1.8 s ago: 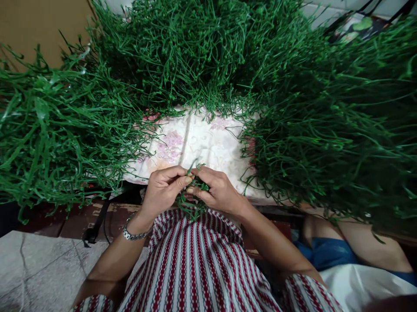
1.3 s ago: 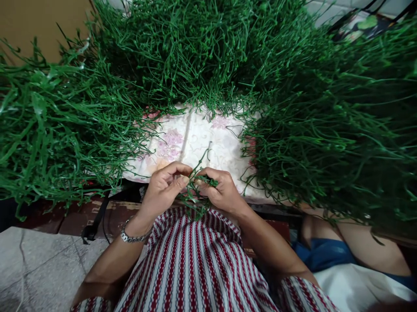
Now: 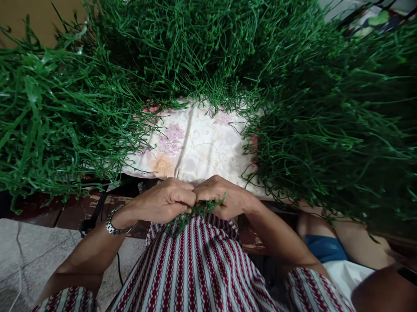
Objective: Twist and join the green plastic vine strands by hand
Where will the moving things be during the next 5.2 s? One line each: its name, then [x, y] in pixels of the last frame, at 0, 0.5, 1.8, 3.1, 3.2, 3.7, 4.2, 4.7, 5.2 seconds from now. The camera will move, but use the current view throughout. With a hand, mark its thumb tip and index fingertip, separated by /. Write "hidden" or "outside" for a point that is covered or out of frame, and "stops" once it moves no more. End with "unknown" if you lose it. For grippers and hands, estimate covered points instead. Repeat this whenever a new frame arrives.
green plastic vine strand: [184, 217] [182, 228] [190, 200] [196, 173] [193, 171] [189, 167] [194, 167] [187, 162] [190, 163]
bunch of green plastic sprigs: [207, 206] [212, 231] [261, 180] [213, 173] [213, 174] [287, 163] [208, 175] [263, 175] [266, 175]
left hand: [190, 204]/[180, 217] [190, 223]/[180, 236] [191, 191]/[186, 195] [203, 166]/[196, 167] [200, 156]/[192, 159] [196, 150]/[188, 151] [203, 157]/[198, 160] [195, 139]/[184, 143] [192, 140]/[186, 144]
right hand: [208, 204]/[207, 211] [210, 221]/[216, 227] [243, 195]/[236, 201] [196, 177]/[201, 178] [198, 180]/[199, 182] [261, 157]/[257, 157] [201, 173]/[202, 179] [242, 166]/[239, 173] [240, 169]/[243, 174]

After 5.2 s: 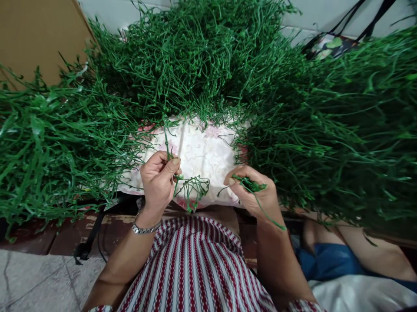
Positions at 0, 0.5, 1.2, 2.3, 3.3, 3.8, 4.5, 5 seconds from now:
green plastic vine strand: [179, 178] [183, 177] [187, 179] [187, 203] [188, 216] [189, 222] [183, 197] [184, 196]
bunch of green plastic sprigs: [251, 185] [211, 184] [214, 184] [208, 210] [212, 220] [216, 218] [215, 195] [203, 200]
left hand: [180, 157]/[175, 160] [182, 160]/[180, 160] [190, 181]/[193, 180] [182, 203]/[179, 212] [185, 220]/[180, 232] [184, 218]/[173, 231] [179, 200]/[178, 207] [181, 200]/[186, 204]
right hand: [227, 180]/[231, 185] [198, 188]/[200, 177] [198, 187]/[199, 171] [203, 202]/[198, 207] [199, 227]/[209, 234] [201, 223]/[212, 227] [200, 194]/[203, 203] [186, 207]/[189, 199]

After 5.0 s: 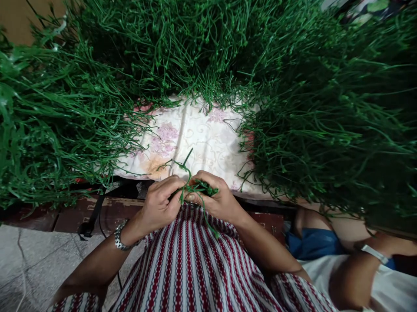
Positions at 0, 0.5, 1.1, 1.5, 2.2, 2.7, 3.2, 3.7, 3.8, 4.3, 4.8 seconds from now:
green plastic vine strand: [185, 184] [147, 193] [195, 176] [185, 188] [185, 182] [187, 175] [189, 152] [186, 146] [188, 146] [182, 144] [195, 142]
bunch of green plastic sprigs: [205, 188] [276, 210] [213, 185] [209, 197] [208, 197] [198, 204] [213, 217] [208, 173] [203, 172] [202, 175] [210, 187]
left hand: [181, 187]/[187, 192] [162, 205]/[166, 213] [188, 184]/[194, 186] [195, 188]/[189, 191] [195, 187]/[191, 193] [196, 174]/[190, 181] [197, 137]/[194, 148] [199, 146]/[196, 153] [199, 147]/[197, 154] [193, 146]/[191, 153] [213, 149]/[206, 157]
right hand: [187, 195]/[190, 187] [235, 221]/[246, 224] [196, 191]/[205, 195] [194, 200]/[203, 206] [200, 192]/[191, 186] [200, 199]/[201, 206] [205, 210]/[200, 215] [201, 168]/[199, 152] [196, 171]/[195, 154] [199, 177]/[198, 180] [207, 185]/[208, 194]

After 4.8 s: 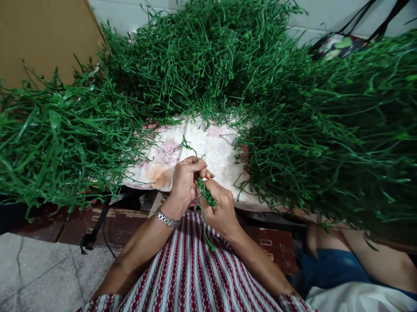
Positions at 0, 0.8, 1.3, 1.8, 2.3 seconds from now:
green plastic vine strand: [193, 154] [195, 155] [193, 153] [187, 155] [181, 157]
bunch of green plastic sprigs: [206, 193] [204, 200] [204, 198] [207, 182] [216, 187]
left hand: [208, 160]/[202, 167] [212, 162]/[199, 171] [211, 160]/[199, 170] [204, 161]/[198, 169] [197, 164]/[193, 172]
right hand: [203, 192]/[203, 200] [202, 198]/[199, 203] [204, 197]/[205, 203] [191, 185]/[200, 187] [201, 189]/[203, 194]

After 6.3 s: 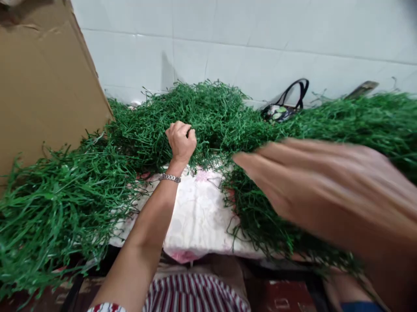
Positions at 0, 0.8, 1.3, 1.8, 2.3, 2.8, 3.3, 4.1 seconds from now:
green plastic vine strand: hidden [195, 140] [194, 216] [191, 226] [186, 230] [195, 229] [206, 237] [195, 230]
left hand: [191, 128]/[192, 130] [187, 136]/[180, 123] [171, 157]/[175, 148] [182, 255]/[186, 246] [174, 263]/[180, 257] [186, 254]/[200, 246] [197, 249]/[206, 248] [190, 246]/[197, 234]
right hand: [239, 146]/[241, 156] [205, 120]/[199, 130] [205, 242]/[192, 238] [196, 261]/[187, 239] [216, 262]/[208, 238] [200, 250]/[199, 250] [233, 267]/[231, 241] [197, 251]/[197, 242]

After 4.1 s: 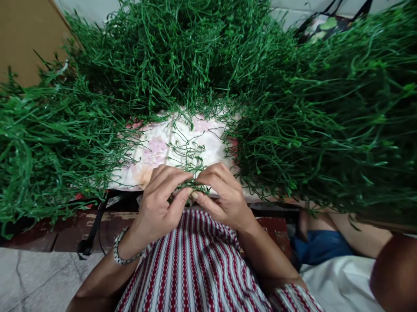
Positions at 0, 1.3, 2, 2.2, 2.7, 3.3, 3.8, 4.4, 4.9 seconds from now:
green plastic vine strand: [192, 173] hidden [186, 186] [183, 188] [186, 227] [178, 215] [180, 214] [184, 233] [179, 181]
right hand: [194, 192]/[194, 185] [213, 203]/[219, 212] [189, 199]/[193, 199] [186, 209]/[192, 208] [187, 242]/[198, 242] [187, 214]/[192, 218] [182, 216]/[192, 217] [188, 239]/[200, 240] [188, 172]/[183, 170]

